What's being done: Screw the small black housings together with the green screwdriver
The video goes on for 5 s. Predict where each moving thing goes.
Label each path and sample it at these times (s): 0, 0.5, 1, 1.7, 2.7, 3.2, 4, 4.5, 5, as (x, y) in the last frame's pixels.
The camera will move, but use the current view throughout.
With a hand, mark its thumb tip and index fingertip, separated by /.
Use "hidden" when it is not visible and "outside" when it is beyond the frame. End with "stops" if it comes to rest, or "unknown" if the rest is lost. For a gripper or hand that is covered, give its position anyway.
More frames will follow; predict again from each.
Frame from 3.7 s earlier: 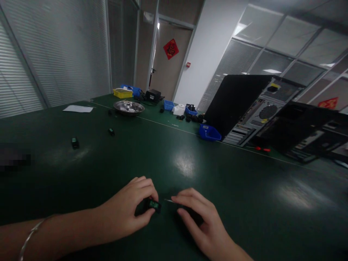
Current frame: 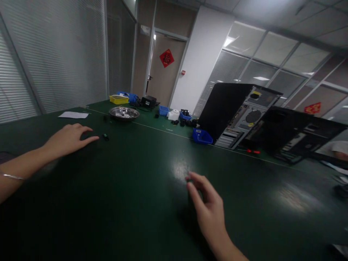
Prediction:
green screwdriver: (197, 191) (192, 200) (192, 205) (191, 204) (202, 198) (216, 187) (198, 196) (191, 204) (178, 215)
small black housing with green circuit board: (94, 135) (91, 137) (88, 140) hidden (91, 141) stops
small black housing with green circuit board: (105, 136) (107, 137) (123, 152) (128, 168) (125, 167) (123, 171) (135, 171) (144, 195) (143, 218)
left hand: (100, 137)/(93, 131) (108, 140)/(107, 136) (123, 156)/(122, 154) unknown
right hand: (190, 186)/(188, 177) (183, 192)/(187, 205) (181, 197)/(185, 210) (179, 198)/(186, 212) (192, 190)/(196, 203) (206, 179)/(209, 190) (188, 190)/(191, 203) (179, 198)/(181, 209) (170, 213)/(163, 208)

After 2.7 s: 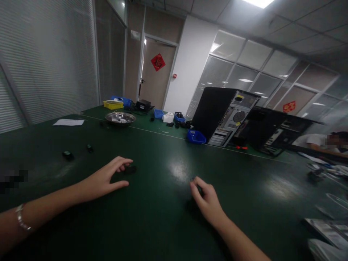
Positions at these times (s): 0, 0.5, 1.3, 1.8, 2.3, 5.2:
green screwdriver: (200, 190) (210, 181) (194, 187) (188, 190) (180, 199) (174, 190)
small black housing with green circuit board: (129, 170) (127, 174) (139, 173) (149, 192) (151, 212) (163, 212)
left hand: (128, 183)/(134, 164) (128, 179)/(132, 164) (141, 178)/(146, 173) (141, 198)/(151, 199) (142, 223)/(148, 220) (149, 221)/(154, 232)
right hand: (190, 184)/(195, 195) (201, 174)/(205, 183) (187, 185)/(191, 195) (180, 192)/(182, 202) (174, 205)/(167, 201) (163, 227)/(162, 214)

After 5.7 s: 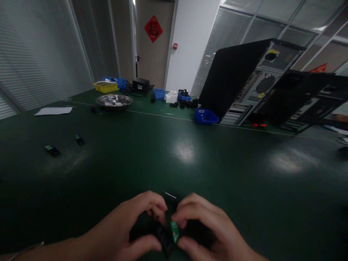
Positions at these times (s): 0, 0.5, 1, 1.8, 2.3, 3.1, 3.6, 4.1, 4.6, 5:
green screwdriver: (174, 198) (174, 198) (174, 198) (174, 198) (174, 198) (217, 175) (219, 163) (198, 216) (197, 223) (191, 220)
small black housing with green circuit board: (168, 236) (163, 246) (163, 251) (164, 249) (165, 250) (166, 246) (161, 220) (158, 220) stops
left hand: (157, 242)/(168, 221) (147, 254)/(170, 224) (148, 251)/(166, 228) (148, 251)/(170, 229) (150, 254)/(170, 230) (154, 247)/(169, 257) (152, 222)/(160, 230) (145, 224)/(158, 227) (147, 224)/(159, 226) (149, 225)/(156, 229)
right hand: (180, 245)/(172, 228) (172, 259)/(164, 241) (171, 260)/(161, 247) (179, 259)/(161, 246) (179, 255)/(160, 243) (213, 177)/(213, 168) (215, 166)/(216, 163) (197, 223)/(184, 218) (196, 227)/(183, 228) (185, 226)/(177, 224)

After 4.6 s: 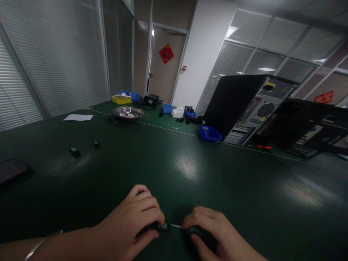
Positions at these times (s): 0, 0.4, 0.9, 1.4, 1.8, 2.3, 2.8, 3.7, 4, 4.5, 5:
green screwdriver: (197, 233) (192, 231) (193, 228) (193, 229) (197, 219) (200, 219) (198, 219) (226, 201) (206, 209) (197, 228) (195, 231)
small black housing with green circuit board: (163, 226) (162, 225) (162, 225) (164, 224) (161, 218) (160, 222) (160, 217) (161, 220) (161, 220) (161, 222) (163, 225)
left hand: (152, 229)/(163, 231) (154, 231)/(160, 235) (154, 228)/(159, 230) (152, 229)/(158, 231) (151, 224)/(158, 226) (150, 217)/(165, 216) (152, 221)/(167, 218) (153, 223)/(170, 207) (153, 223)/(167, 212) (154, 224)/(168, 222) (155, 228)/(168, 224)
right hand: (196, 237)/(184, 237) (186, 236)/(178, 233) (188, 239)/(179, 233) (184, 236)/(178, 232) (191, 221)/(185, 220) (194, 221)/(187, 218) (193, 224)/(184, 217) (224, 180)/(215, 179) (200, 206)/(191, 200) (191, 229)/(178, 225) (187, 232)/(174, 230)

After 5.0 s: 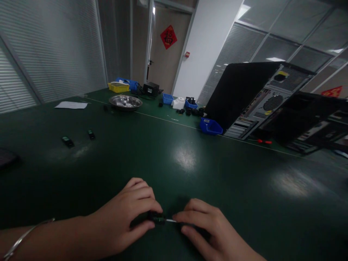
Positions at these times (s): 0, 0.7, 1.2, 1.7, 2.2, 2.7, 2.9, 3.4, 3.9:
green screwdriver: (190, 227) (189, 228) (188, 231) (194, 218) (208, 195) (200, 206) (200, 210) (196, 199) (196, 199)
left hand: (149, 222)/(163, 219) (148, 225)/(167, 203) (146, 224)/(167, 201) (150, 232)/(168, 198) (151, 214)/(159, 212) (155, 221)/(163, 219) (155, 223)/(163, 220) (153, 218)/(158, 227) (154, 217)/(156, 230)
right hand: (183, 228)/(169, 225) (184, 228)/(169, 226) (181, 231)/(167, 229) (188, 220)/(174, 212) (201, 189)/(195, 184) (192, 206)/(184, 194) (192, 209)/(183, 199) (179, 242)/(165, 236) (178, 244)/(162, 235)

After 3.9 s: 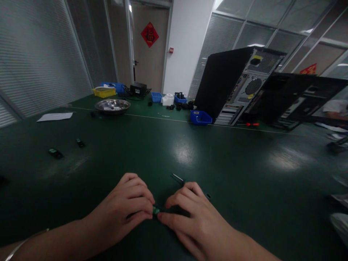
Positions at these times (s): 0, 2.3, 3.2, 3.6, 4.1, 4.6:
green screwdriver: (186, 185) (187, 188) (186, 205) (185, 208) (184, 214) (186, 212)
small black housing with green circuit board: (156, 211) (92, 136) stops
small black housing with green circuit board: (55, 153) (142, 200) (153, 199) (154, 202) (154, 205) (156, 204)
left hand: (149, 208)/(152, 218) (129, 212)/(155, 200) (149, 204)/(157, 199) (151, 206)/(160, 200) (154, 209)/(163, 203) (154, 208)/(164, 202)
right hand: (173, 226)/(158, 222) (188, 192)/(173, 181) (183, 206)/(164, 201) (183, 213)/(162, 205) (175, 215)/(157, 206) (176, 214)/(157, 203)

